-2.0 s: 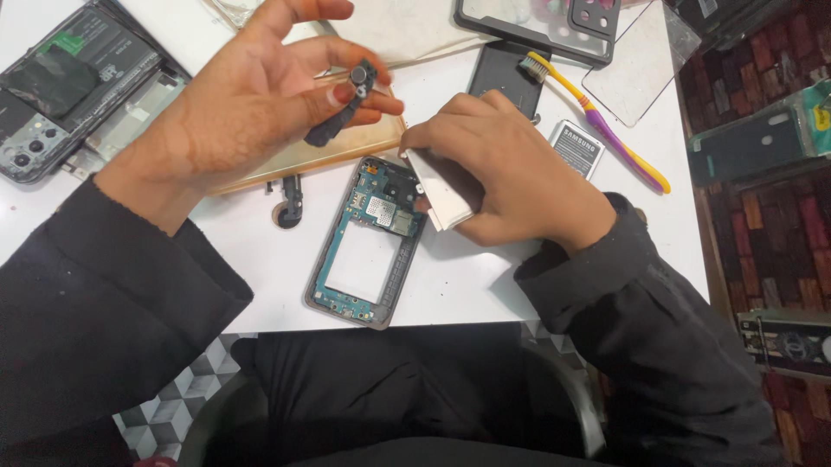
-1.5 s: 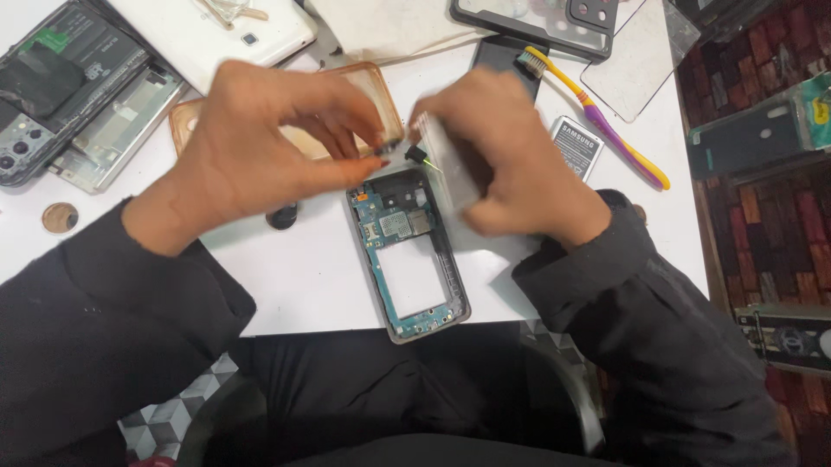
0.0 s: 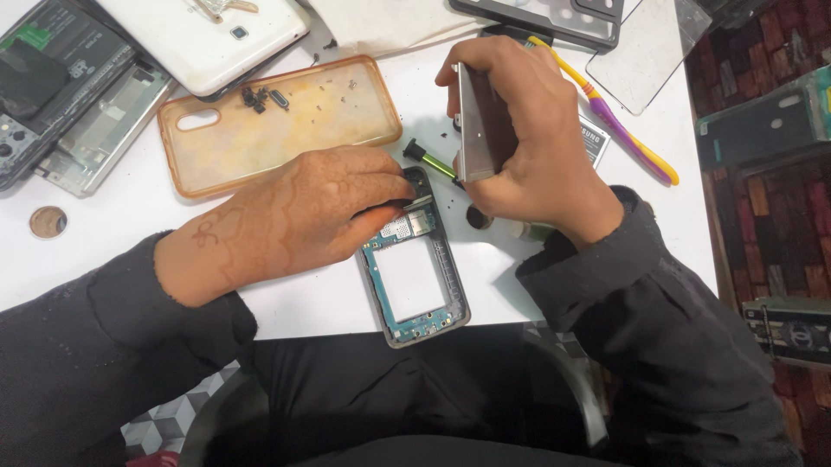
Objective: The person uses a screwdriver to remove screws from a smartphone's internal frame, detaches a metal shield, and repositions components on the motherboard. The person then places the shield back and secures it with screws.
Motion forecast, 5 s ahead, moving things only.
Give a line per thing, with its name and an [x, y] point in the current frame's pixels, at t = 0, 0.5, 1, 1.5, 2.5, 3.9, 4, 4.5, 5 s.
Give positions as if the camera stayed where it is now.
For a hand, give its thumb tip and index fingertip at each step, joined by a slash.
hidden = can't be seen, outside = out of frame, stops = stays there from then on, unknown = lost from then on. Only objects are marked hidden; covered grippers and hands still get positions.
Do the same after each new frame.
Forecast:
blue-green motherboard: [400, 233] [401, 234] [402, 233] [393, 235] [398, 225] [403, 204] [403, 203] [402, 205] [405, 214]
silver metal shield plate: [478, 123] [475, 121] [475, 120] [485, 107] [475, 111] [502, 140] [495, 144] [485, 150] [469, 154]
small black phone component with flex cable: hidden hidden hidden [384, 151] hidden [328, 195] [330, 195] [314, 195] [327, 213]
left hand: [400, 223]/[408, 201] [404, 244]/[416, 222] [404, 247]/[414, 219] [368, 177]/[406, 153] [393, 244]/[401, 202] [399, 232]/[396, 186] [402, 230]/[400, 183] [386, 233]/[378, 193] [379, 252]/[363, 217]
right hand: [476, 154]/[459, 90] [470, 158]/[456, 88] [471, 156]/[454, 86] [472, 132]/[456, 52] [438, 121]/[434, 72] [445, 157]/[436, 105] [452, 167]/[433, 107] [436, 160]/[425, 111] [434, 176]/[418, 131]

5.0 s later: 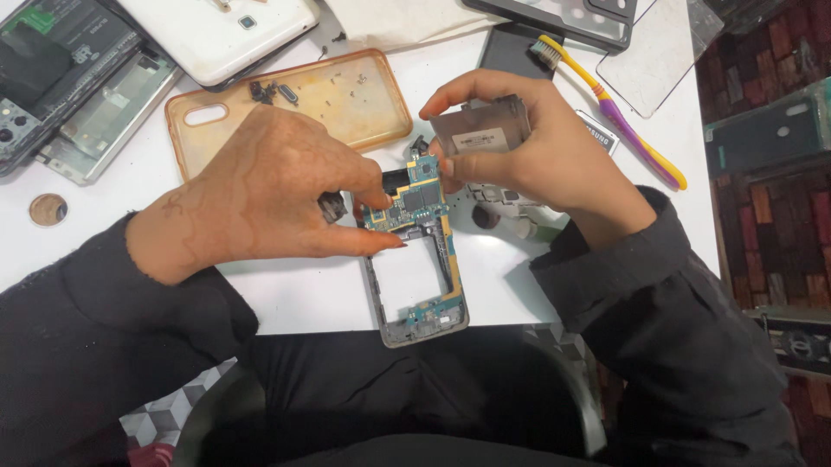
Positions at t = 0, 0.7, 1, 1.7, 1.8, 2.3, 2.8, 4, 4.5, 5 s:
dark phone frame: [410, 258] [410, 258] [414, 255] [410, 259] [410, 259] [410, 259] [410, 259] [361, 240] [360, 244] [371, 251]
blue-green motherboard: [417, 208] [409, 218] [405, 228] [405, 228] [405, 228] [405, 228] [405, 229] [391, 239] [394, 245] [400, 262]
silver metal shield plate: [486, 145] [497, 120] [494, 125] [488, 131] [488, 131] [496, 108] [498, 109] [484, 112] [464, 145] [462, 120]
small black phone component with flex cable: [332, 205] [352, 204] hidden hidden hidden hidden hidden [351, 197] hidden hidden
left hand: [387, 247]/[370, 210] [385, 265]/[382, 208] [383, 275]/[407, 184] [390, 181]/[428, 156] [386, 178]/[429, 167] [359, 217]/[414, 226] [358, 216]/[414, 223] [367, 206]/[394, 182] [362, 302]/[403, 191] [367, 301]/[421, 221]
right hand: [447, 168]/[432, 119] [466, 135]/[440, 90] [447, 162]/[442, 96] [443, 151]/[438, 100] [444, 144]/[436, 96] [451, 113]/[450, 80] [453, 117]/[452, 82] [444, 120]/[442, 88] [447, 178]/[418, 108] [465, 151]/[430, 81]

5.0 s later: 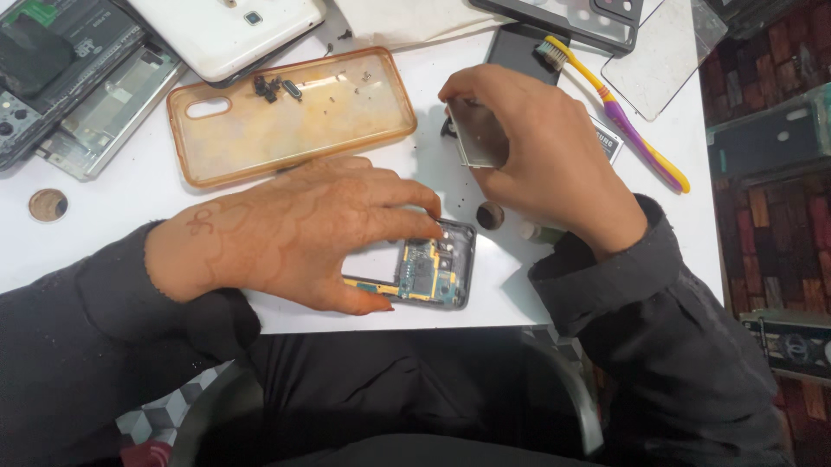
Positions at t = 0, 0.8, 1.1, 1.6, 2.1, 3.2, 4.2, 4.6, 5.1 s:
dark phone frame: [387, 259] [405, 255] [406, 248] [413, 235] stops
silver metal shield plate: [478, 132] [459, 170] [456, 173] [473, 145] [478, 139] [424, 204] stops
small black phone component with flex cable: hidden [341, 175] [342, 154] [335, 110] [357, 213] [345, 185] stops
left hand: [379, 308]/[435, 230] [365, 198]/[373, 170] [361, 168]/[370, 145] [369, 130]/[373, 112] [360, 188]/[366, 163] [362, 156]/[370, 137] [364, 145]/[373, 133] [363, 145]/[372, 133] [362, 146]/[366, 134]
right hand: [479, 162]/[448, 94] [428, 216]/[430, 133] [427, 216]/[420, 131] [495, 175]/[450, 109] [495, 159]/[457, 102] [444, 258]/[415, 161] [430, 269]/[402, 189] [442, 308]/[396, 189] [438, 289]/[393, 189]

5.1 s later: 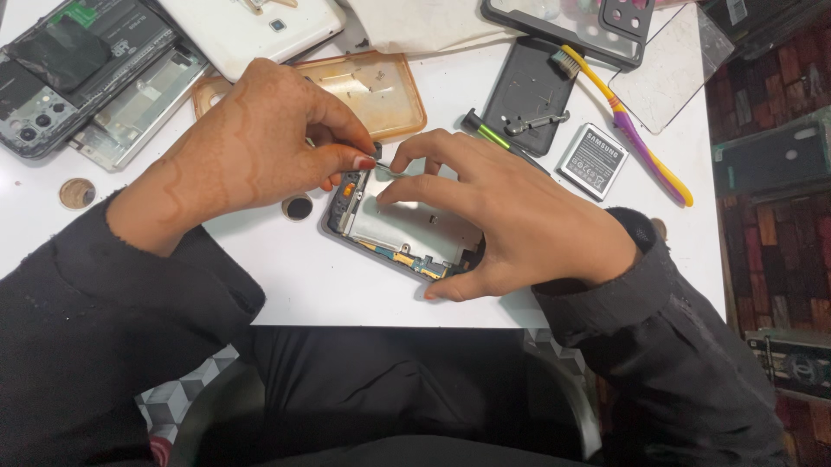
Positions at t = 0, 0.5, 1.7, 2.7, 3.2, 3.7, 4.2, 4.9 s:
dark phone frame: [406, 230] [407, 222] [407, 210] [416, 216] [416, 215] [420, 213] [432, 220] [430, 214]
silver metal shield plate: [417, 221] [417, 214] [410, 208] [418, 212] [420, 212] [426, 213] [439, 220] [436, 213]
small black phone component with flex cable: [348, 195] [347, 193] [342, 194] [351, 191] [351, 190] hidden hidden [361, 211]
pale green and white screwdriver: [556, 261] [556, 261] [556, 261] [556, 261] [556, 261] [556, 261] [674, 140] outside
left hand: [363, 158]/[367, 145] [356, 152]/[361, 144] [333, 250]/[388, 156] [344, 225]/[366, 171] [349, 221]/[366, 188] [343, 210]/[348, 215] [363, 234]/[365, 228] [357, 92]/[357, 90]
right hand: [431, 302]/[389, 201] [433, 277]/[391, 184] [449, 286]/[411, 166] [432, 262]/[418, 201] [439, 259]/[414, 205] [539, 211]/[552, 178] [584, 162]/[575, 138] [605, 15]/outside

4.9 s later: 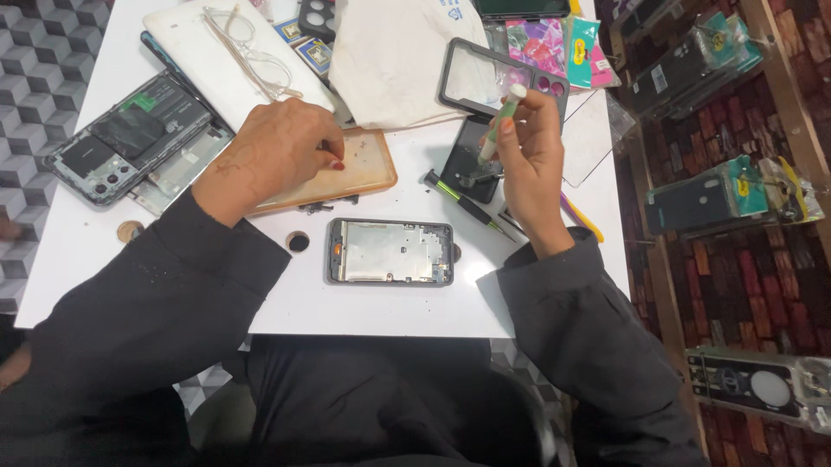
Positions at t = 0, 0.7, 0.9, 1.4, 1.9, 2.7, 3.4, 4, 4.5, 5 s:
dark phone frame: [390, 252] [390, 252] [390, 252] [390, 252] [390, 252] [390, 252] [390, 252] [390, 252] [405, 259] [409, 261]
silver metal shield plate: [395, 252] [395, 252] [395, 252] [395, 252] [395, 252] [395, 252] [395, 252] [395, 252] [408, 262] [408, 267]
small black phone component with flex cable: [336, 249] [336, 249] [336, 249] [336, 249] [336, 249] [336, 249] [336, 249] [336, 249] [353, 256] [356, 257]
black and lime-green screwdriver: [466, 204] [467, 175] [484, 166] [519, 120] [488, 147] [474, 156] [442, 182] [432, 164] [407, 208] [402, 223]
pale green and white screwdriver: [499, 127] [476, 176] stops
left hand: [336, 160]/[336, 158] [326, 150]/[328, 149] [314, 141]/[327, 140] [326, 144]/[332, 144] [311, 153]/[323, 149] [366, 158]/[372, 148] [403, 162]/[406, 171] [325, 267]/[298, 242] [347, 279]/[312, 266] [354, 284]/[315, 265]
right hand: [504, 118]/[507, 98] [451, 179]/[464, 178] [486, 129]/[492, 138] [534, 114]/[520, 124] [451, 147]/[482, 140] [440, 158]/[460, 156] [419, 173]/[416, 158] [404, 178]/[405, 173] [388, 223]/[377, 211] [383, 246]/[382, 234]

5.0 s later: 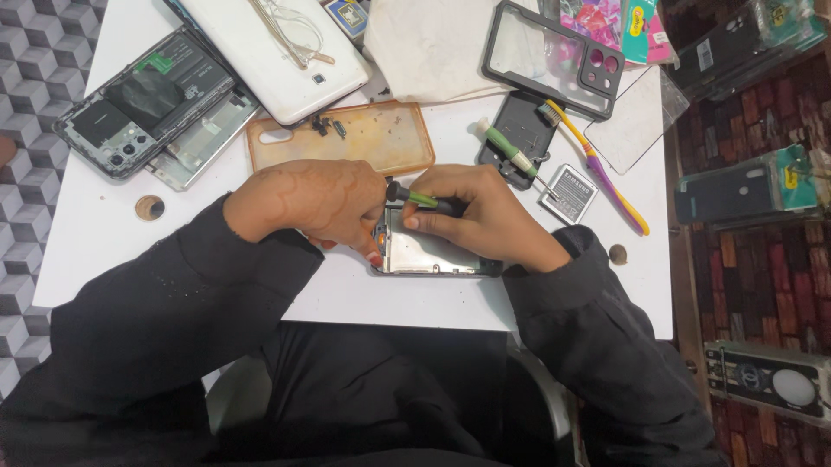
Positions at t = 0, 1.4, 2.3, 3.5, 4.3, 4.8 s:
black and lime-green screwdriver: [427, 201] [419, 228] [418, 223] [419, 209] [499, 148] [427, 190]
right hand: [409, 226]/[407, 213] [411, 245]/[392, 226] [401, 244]/[395, 226] [395, 237]/[404, 215] [487, 151]/[470, 153] [435, 189]/[467, 146]

